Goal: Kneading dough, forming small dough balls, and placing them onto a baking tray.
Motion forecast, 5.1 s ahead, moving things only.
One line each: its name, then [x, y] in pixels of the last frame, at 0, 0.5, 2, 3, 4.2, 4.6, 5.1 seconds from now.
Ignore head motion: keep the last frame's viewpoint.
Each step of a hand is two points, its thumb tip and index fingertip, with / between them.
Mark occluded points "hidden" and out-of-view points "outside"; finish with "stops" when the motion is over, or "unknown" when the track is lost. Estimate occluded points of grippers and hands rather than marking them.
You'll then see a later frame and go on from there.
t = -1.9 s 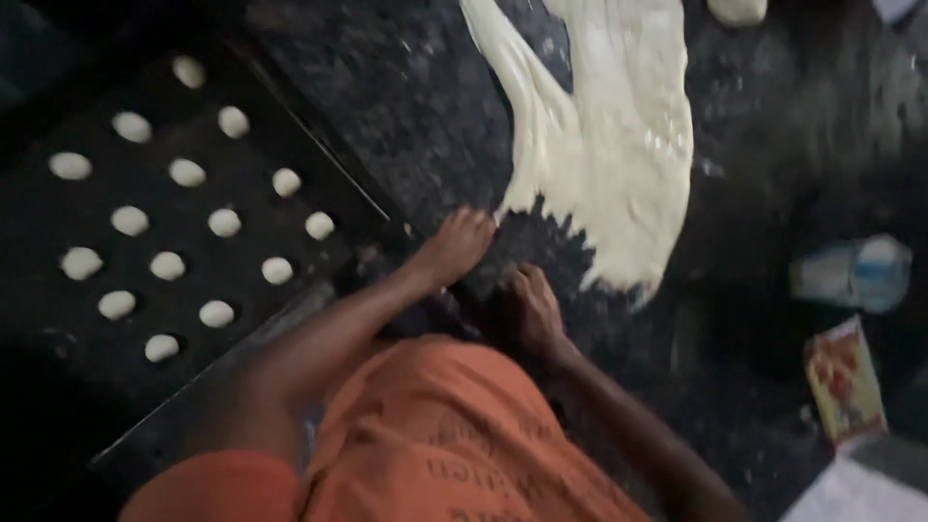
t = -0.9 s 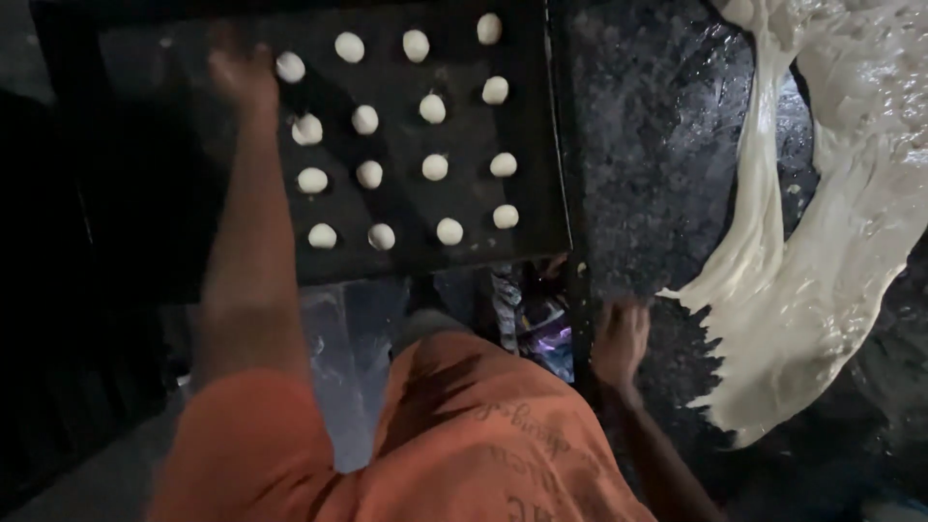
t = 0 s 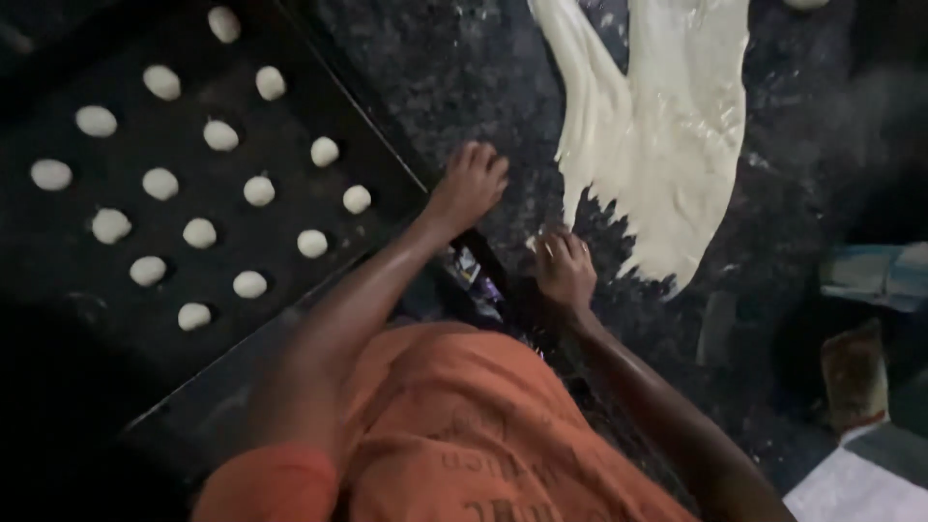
small dough ball: hidden [557, 237] hidden hidden [32, 365] stops
left hand: [508, 189]/[506, 174] [513, 162]/[515, 153] [538, 249]/[537, 233] [483, 228]/[490, 205] [530, 265]/[530, 251] [537, 222]/[542, 207] [544, 222]/[548, 218]
right hand: [552, 243]/[553, 233] [547, 258]/[555, 259] [593, 188]/[598, 177] [568, 233]/[572, 231] [581, 174]/[579, 170] [588, 272]/[596, 261] [588, 268]/[595, 262]

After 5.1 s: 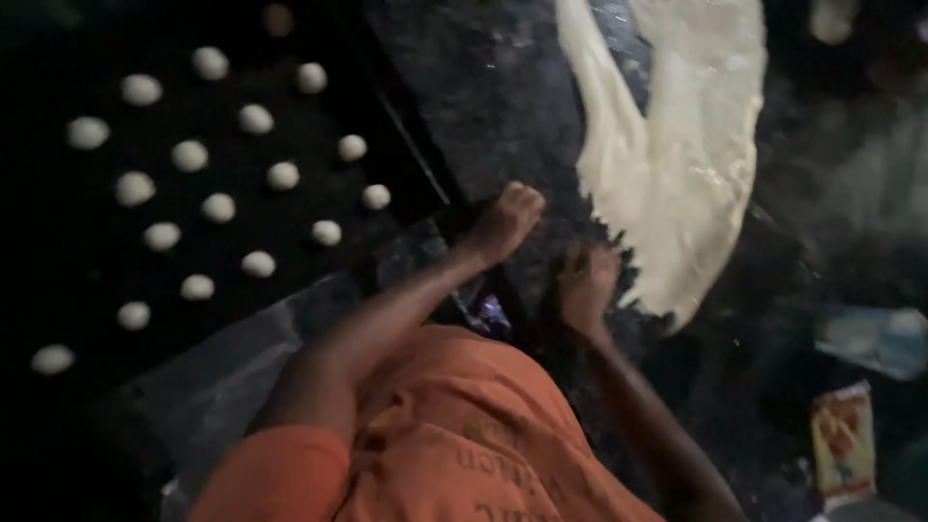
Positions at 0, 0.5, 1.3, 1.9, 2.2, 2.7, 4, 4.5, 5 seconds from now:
small dough ball: hidden [411, 253] outside outside stops
small dough ball: hidden hidden [238, 112] [81, 257] stops
left hand: [528, 208]/[532, 204] [447, 251]/[448, 234] [14, 214]/outside [236, 181]/[227, 162] [521, 220]/[533, 185] [543, 207]/[551, 173] [547, 223]/[554, 219] [526, 211]/[527, 204] [469, 216]/[490, 201]
right hand: [569, 251]/[576, 246] [544, 176]/[556, 166] [303, 123]/[306, 97] [363, 212]/[355, 196] [573, 254]/[576, 253] [644, 246]/[648, 247] [603, 244]/[614, 243] [596, 276]/[602, 266] [572, 237]/[576, 236]

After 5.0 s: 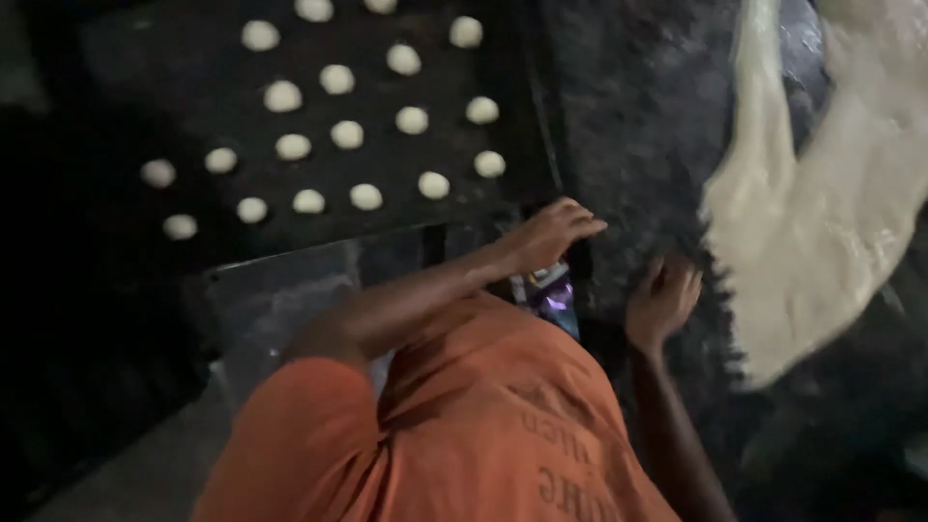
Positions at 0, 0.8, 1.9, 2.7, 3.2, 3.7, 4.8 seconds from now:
black baking tray: [312, 123] [312, 123] [312, 123] [312, 123] [312, 123] [312, 123] [363, 105]
small dough ball: hidden hidden [139, 51] hidden hidden [196, 35] [196, 35]
small dough ball: hidden hidden hidden hidden hidden [584, 198] [69, 72]
left hand: [560, 227]/[586, 216] [553, 174]/[565, 159] [173, 75]/[161, 72] [638, 210]/[640, 202] [636, 172]/[642, 159] [587, 207]/[594, 167] [286, 278]/[253, 302]
right hand: [662, 268]/[666, 268] [631, 237]/[637, 240] [653, 271]/[665, 272] [699, 270]/[705, 271] [657, 275]/[664, 276] [677, 219]/[685, 223] [260, 185]/[239, 157]

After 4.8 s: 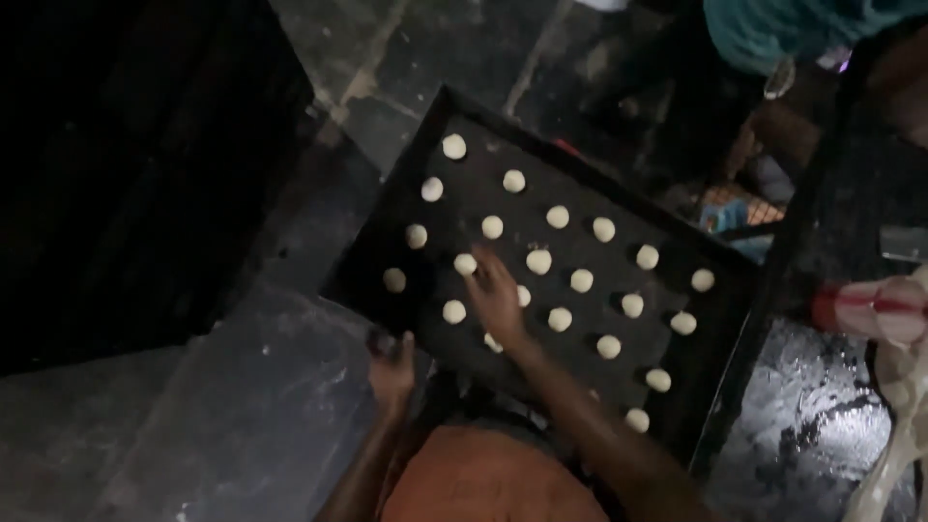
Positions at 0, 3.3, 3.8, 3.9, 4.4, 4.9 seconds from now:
black baking tray: hidden hidden [176, 355] [471, 311] [714, 258] [638, 246]
right hand: [471, 274]/[478, 250] outside [383, 244]/[410, 223] [607, 375]/[712, 307] [845, 357]/[885, 338] [787, 488]/[835, 467]

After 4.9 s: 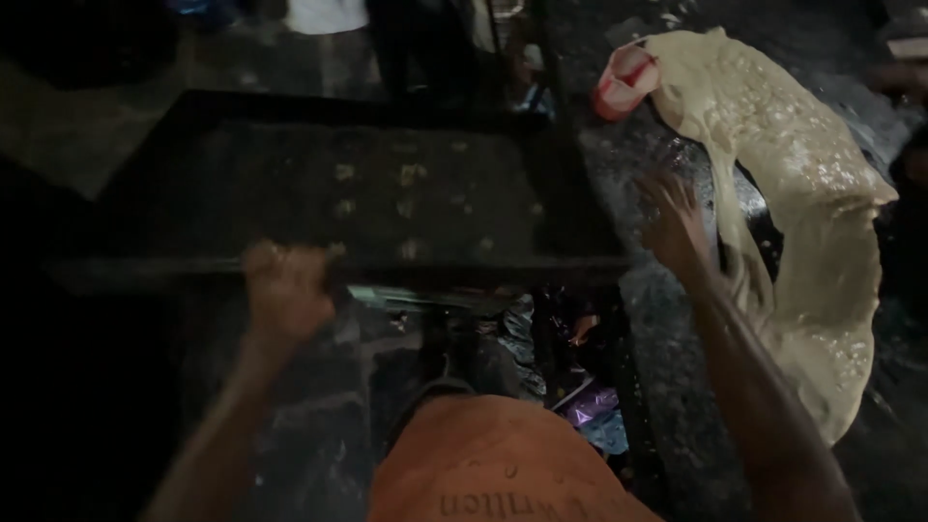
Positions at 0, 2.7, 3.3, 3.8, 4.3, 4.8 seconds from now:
black baking tray: [355, 188] [333, 246] stops
left hand: [328, 283]/[328, 249] [813, 110]/[878, 38] [634, 332]/[647, 297] [658, 316]/[660, 288] [670, 378]/[683, 370] [649, 299]/[645, 294]
right hand: [640, 221]/[645, 180] outside [773, 358]/[779, 359] [700, 397]/[711, 402] [759, 334]/[762, 331] [710, 335]/[721, 326]

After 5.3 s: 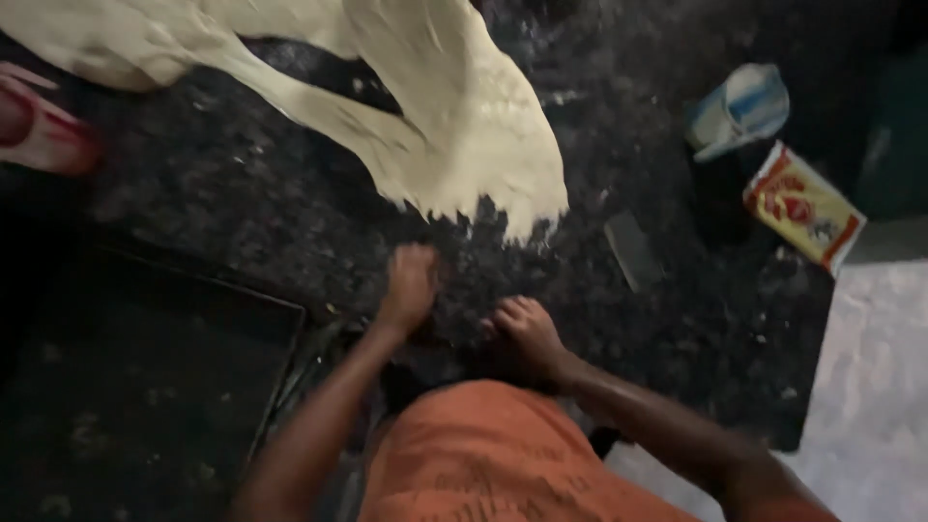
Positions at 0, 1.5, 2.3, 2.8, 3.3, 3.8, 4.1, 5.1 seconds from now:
small dough ball: hidden [523, 291] [347, 303] [217, 313] stops
small dough ball: hidden hidden hidden [473, 320] [73, 352] stops
small dough ball: hidden hidden hidden hidden hidden [473, 299] [379, 291] [60, 265]
left hand: [426, 261]/[422, 260] [515, 301]/[530, 283] [260, 265]/[247, 252] [496, 307]/[511, 285] [139, 255]/[95, 252] [494, 301]/[496, 288] [394, 274]/[391, 274] [449, 303]/[459, 283]
right hand: [493, 318]/[502, 312] [581, 196]/[583, 194] [492, 216]/[496, 213] [559, 191]/[565, 191] [481, 274]/[489, 266] [503, 177]/[503, 171] [503, 270]/[506, 262] [476, 191]/[475, 186]

